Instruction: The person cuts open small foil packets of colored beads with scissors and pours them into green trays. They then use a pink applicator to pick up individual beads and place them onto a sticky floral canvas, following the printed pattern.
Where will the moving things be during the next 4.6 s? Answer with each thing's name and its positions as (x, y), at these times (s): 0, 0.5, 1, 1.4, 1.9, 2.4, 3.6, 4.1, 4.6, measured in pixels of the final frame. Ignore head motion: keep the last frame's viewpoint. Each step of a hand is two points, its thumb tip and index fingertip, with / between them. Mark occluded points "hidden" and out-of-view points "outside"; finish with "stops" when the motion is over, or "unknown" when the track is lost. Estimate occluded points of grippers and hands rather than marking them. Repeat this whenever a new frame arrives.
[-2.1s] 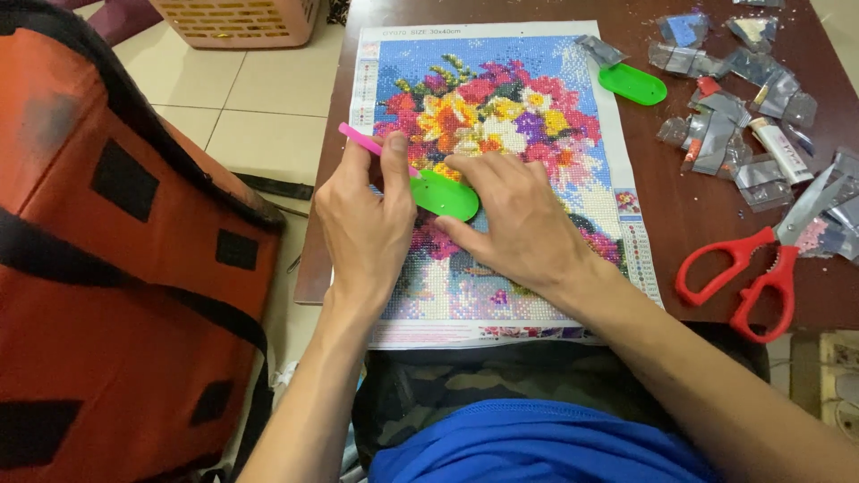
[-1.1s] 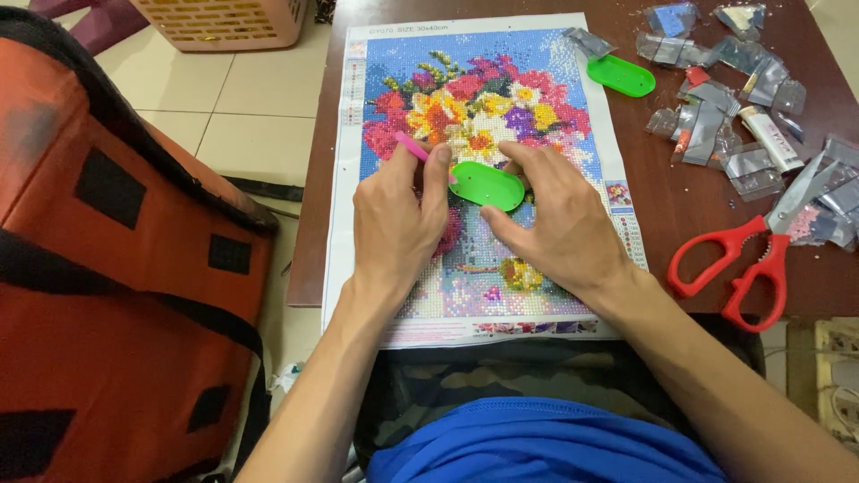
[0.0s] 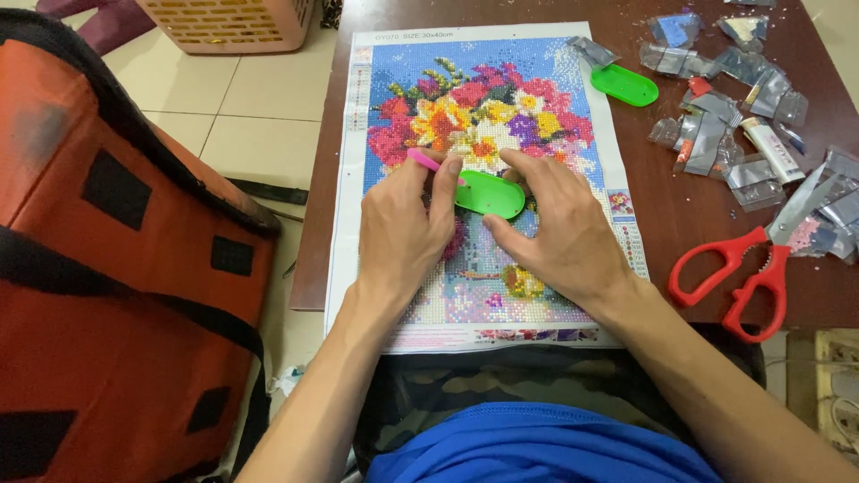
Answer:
pink applicator pen: (434, 165) (433, 166) (416, 157) (423, 111) (495, 102) (499, 104) (486, 105) (433, 112) (433, 120)
left hand: (455, 165)/(450, 171) (455, 165)/(450, 170) (440, 155)/(436, 157) (450, 107)/(456, 118) (516, 107)/(501, 133) (518, 108)/(503, 133) (505, 107)/(500, 131) (451, 102)/(463, 131) (445, 104)/(460, 141)
right hand: (494, 220)/(501, 152) (494, 221)/(503, 152) (494, 222)/(503, 153) (492, 225)/(499, 154) (494, 229)/(502, 168) (492, 229)/(504, 171) (490, 229)/(499, 171) (536, 165)/(530, 162) (539, 164)/(524, 164)

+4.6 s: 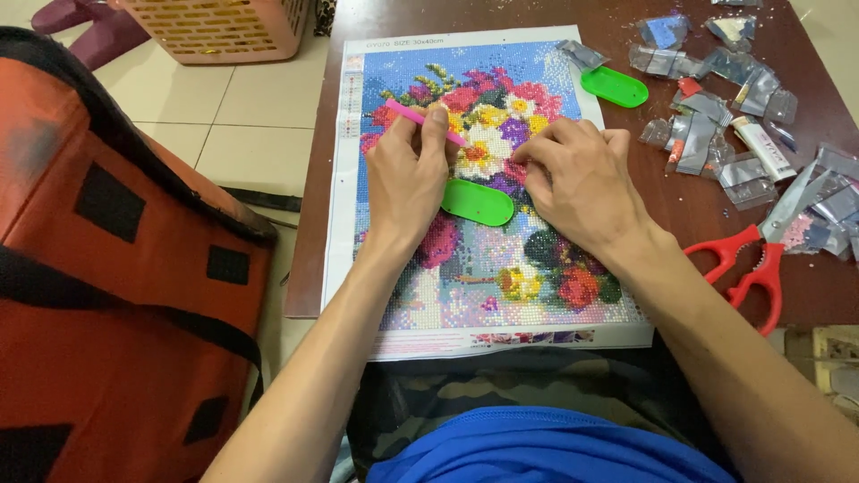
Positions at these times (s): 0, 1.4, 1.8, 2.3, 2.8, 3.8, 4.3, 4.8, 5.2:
pink applicator pen: (425, 122) (479, 100) (488, 104) stops
left hand: (438, 106)/(453, 143) (499, 100)/(495, 126) (504, 105)/(498, 129) stops
right hand: (532, 164)/(517, 164) (540, 160)/(530, 147) stops

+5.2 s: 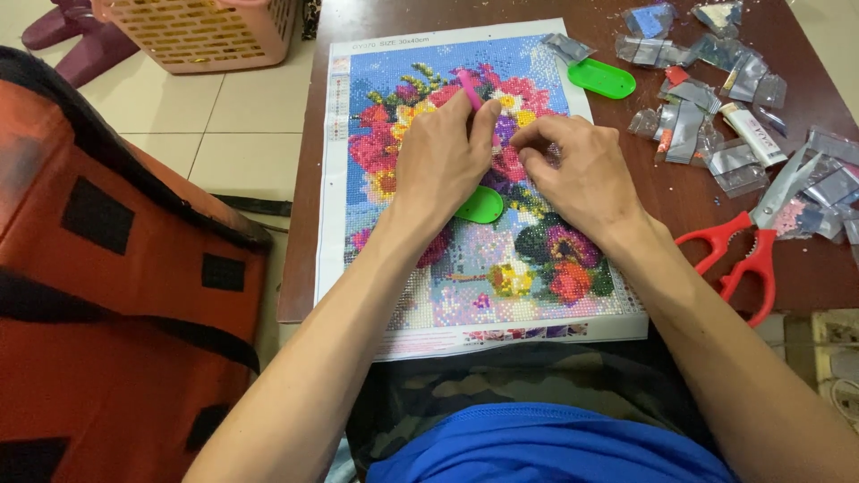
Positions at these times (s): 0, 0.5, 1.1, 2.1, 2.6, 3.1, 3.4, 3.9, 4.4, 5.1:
pink applicator pen: (476, 102) (480, 104) (472, 103) (475, 107) (477, 108) (466, 108) (464, 107) (456, 107) (474, 111) (480, 108)
left hand: (492, 103)/(478, 129) (495, 106)/(482, 128) (489, 106)/(480, 128) (490, 110)/(479, 131) (492, 108)/(479, 135) (487, 106)/(477, 138) (485, 103)/(478, 139) (469, 101)/(473, 134) (492, 109)/(481, 140) (494, 110)/(480, 135)
right hand: (528, 155)/(518, 143) (530, 155)/(520, 144) (531, 156)/(519, 144) (530, 156)/(519, 142) (528, 155)/(517, 144) (524, 155)/(512, 152) (522, 160)/(507, 161) (520, 160)/(506, 159) (536, 151)/(512, 152) (534, 146)/(516, 147)

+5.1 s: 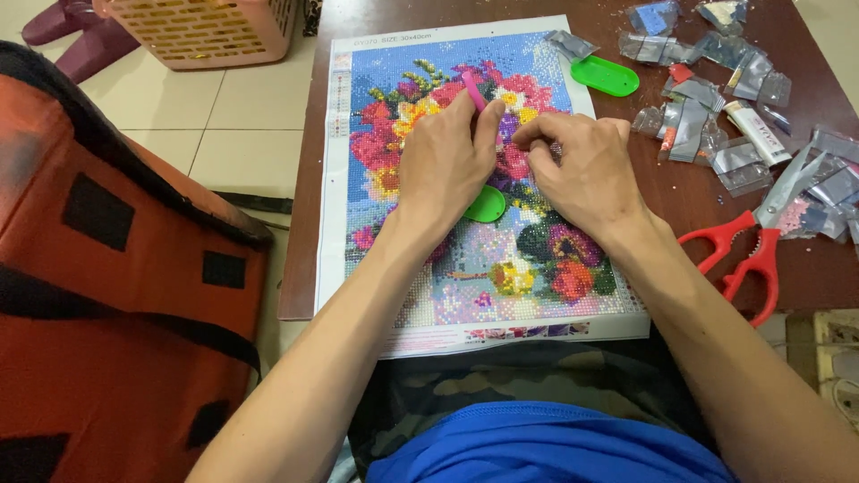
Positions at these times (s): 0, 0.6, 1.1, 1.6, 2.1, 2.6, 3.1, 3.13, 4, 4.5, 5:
pink applicator pen: (481, 103) (503, 90) (483, 92) (494, 89) (514, 82) (472, 92) (401, 102) (396, 102) (368, 133) (357, 128) (376, 132)
left hand: (495, 105)/(481, 131) (511, 99)/(490, 115) (496, 96)/(483, 124) (505, 100)/(487, 115) (518, 96)/(497, 112) (486, 90)/(481, 117) (414, 88)/(431, 115) (409, 89)/(427, 117) (373, 116)/(397, 140) (359, 112)/(383, 134) (384, 117)/(404, 147)
right hand: (535, 142)/(517, 143) (536, 145)/(517, 146) (535, 145)/(517, 146) (534, 144)/(516, 145) (536, 145)/(520, 146) (532, 148)/(514, 150) (515, 155)/(501, 159) (515, 157)/(501, 158) (520, 161)/(507, 149) (512, 159)/(502, 146) (517, 157)/(507, 142)

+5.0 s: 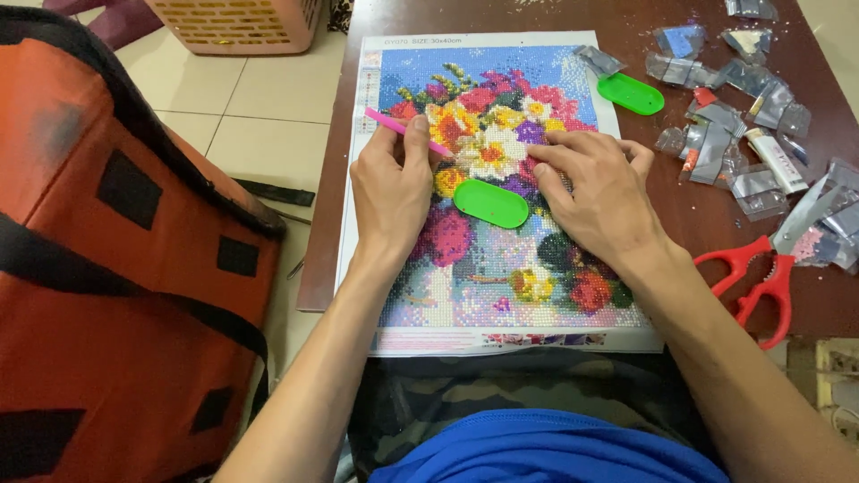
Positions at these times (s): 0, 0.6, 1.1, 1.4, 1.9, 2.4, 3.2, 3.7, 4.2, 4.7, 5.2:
green plastic bead tray: (491, 204) (491, 204) (491, 204) (491, 204) (491, 204) (500, 198) (659, 184) (668, 188) (676, 188) stops
right hand: (540, 165)/(530, 150) (585, 177)/(576, 154) (609, 192)/(587, 167) (622, 187)/(586, 173) (615, 174)/(580, 159) (486, 217)/(490, 158) (646, 206)/(679, 158) (655, 209)/(686, 167) (663, 209)/(695, 170) (660, 191)/(688, 168) (671, 191)/(716, 178)

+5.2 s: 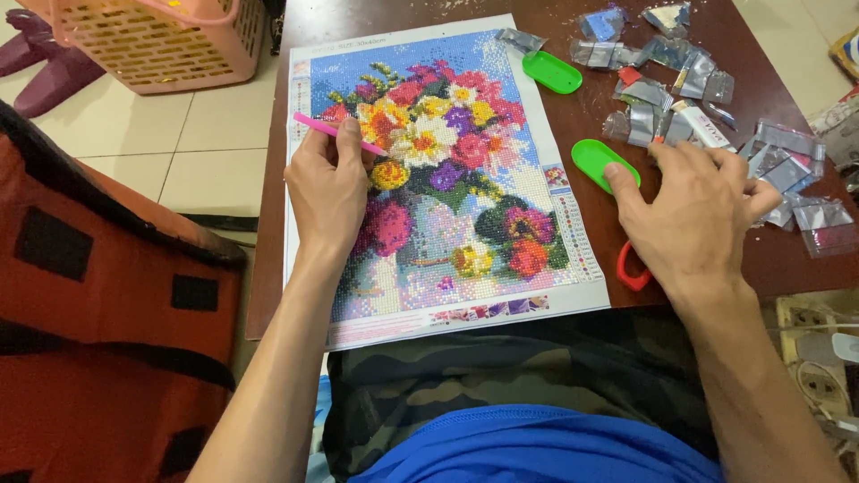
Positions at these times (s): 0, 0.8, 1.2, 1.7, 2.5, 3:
right hand: (609, 169)/(651, 152) (597, 161)/(635, 133) (563, 189)/(601, 153) (568, 180)/(610, 144) (567, 191)/(622, 153) (610, 188)/(671, 156)

